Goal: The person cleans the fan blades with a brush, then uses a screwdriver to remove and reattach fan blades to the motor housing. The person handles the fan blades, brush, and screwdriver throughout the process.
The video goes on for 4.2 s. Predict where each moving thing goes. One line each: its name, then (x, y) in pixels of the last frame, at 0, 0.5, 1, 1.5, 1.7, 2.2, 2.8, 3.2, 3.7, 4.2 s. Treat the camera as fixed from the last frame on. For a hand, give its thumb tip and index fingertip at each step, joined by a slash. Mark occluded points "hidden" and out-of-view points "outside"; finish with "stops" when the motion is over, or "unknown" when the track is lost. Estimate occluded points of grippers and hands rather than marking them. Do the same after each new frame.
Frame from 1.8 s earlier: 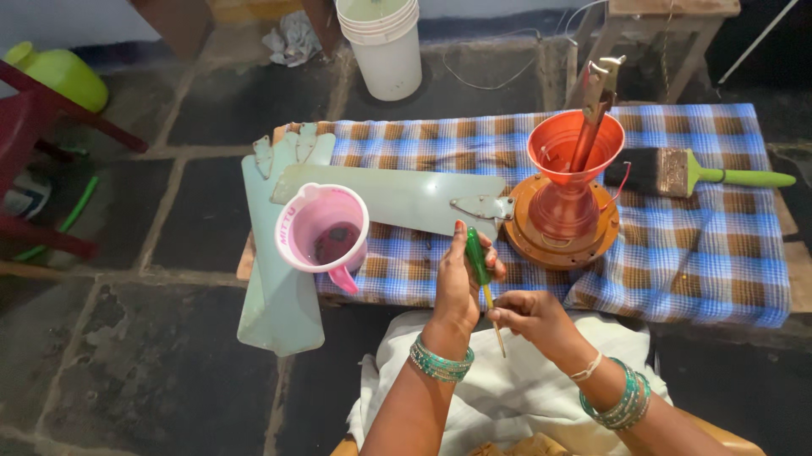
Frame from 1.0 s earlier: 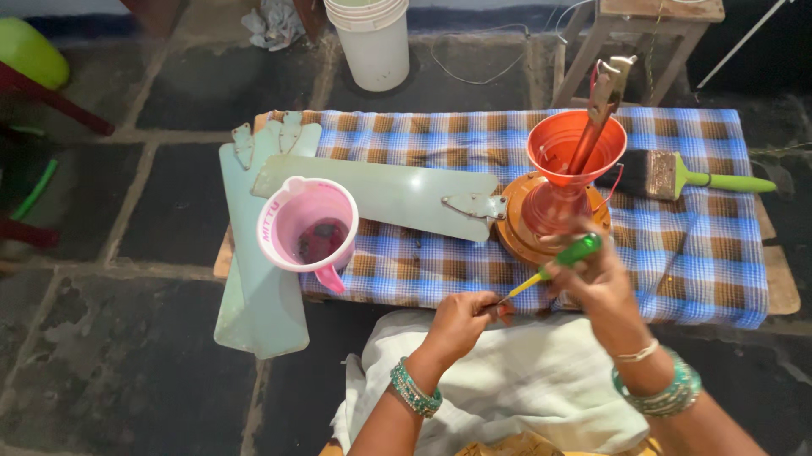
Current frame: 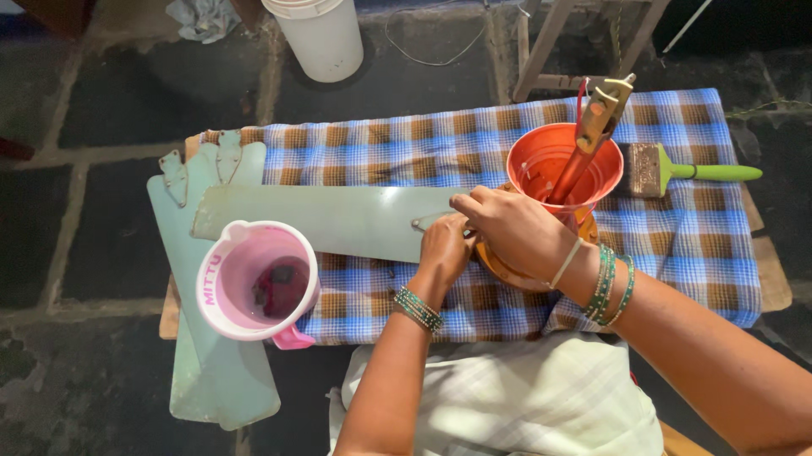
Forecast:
right hand: (486, 239)/(466, 214) (486, 235)/(478, 230) (483, 244)/(466, 234) (497, 252)/(472, 232) (486, 254)/(464, 235) (489, 247)/(477, 231) (499, 248)/(495, 230) (497, 250)/(473, 232) (486, 251)/(465, 226) (492, 259)/(480, 250)

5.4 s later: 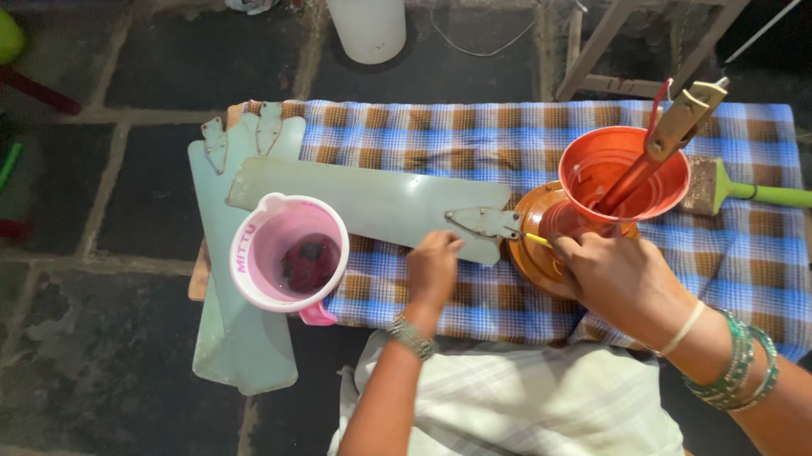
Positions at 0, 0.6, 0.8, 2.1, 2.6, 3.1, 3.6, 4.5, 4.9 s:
left hand: (456, 243)/(454, 245) (450, 249)/(447, 231) (526, 232)/(530, 219) (519, 216)/(509, 217) (521, 208)/(513, 208) (522, 206)/(518, 202) (526, 208)/(521, 207) (528, 208)/(522, 210) (527, 215)/(525, 212)
right hand: (573, 272)/(566, 244) (548, 267)/(560, 233) (544, 267)/(549, 228) (539, 219)/(531, 206) (530, 225)/(520, 216) (553, 217)/(528, 198) (538, 215)/(524, 195) (543, 223)/(529, 204) (544, 223)/(521, 205)

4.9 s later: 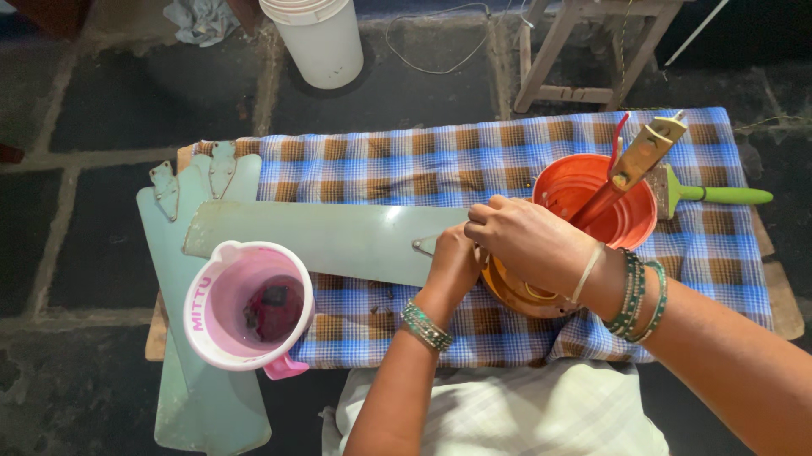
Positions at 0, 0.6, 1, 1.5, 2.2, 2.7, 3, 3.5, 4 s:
green-handled screwdriver with yellow shaft: hidden hidden (480, 247) (481, 291) (498, 321) (496, 346) (509, 373) (538, 408) (547, 418)
left hand: (487, 238)/(486, 236) (488, 245)/(489, 236) (464, 260)/(466, 240) (469, 292)/(464, 283) (457, 324)/(454, 322) (446, 329)/(451, 330) (453, 361)/(457, 357) (482, 406)/(486, 396) (509, 425)/(510, 410)
right hand: (502, 249)/(478, 232) (507, 253)/(495, 240) (521, 257)/(487, 229) (508, 301)/(489, 281) (521, 329)/(509, 319) (545, 364)/(526, 345) (567, 390)/(543, 367) (606, 419)/(571, 396) (597, 431)/(574, 401)

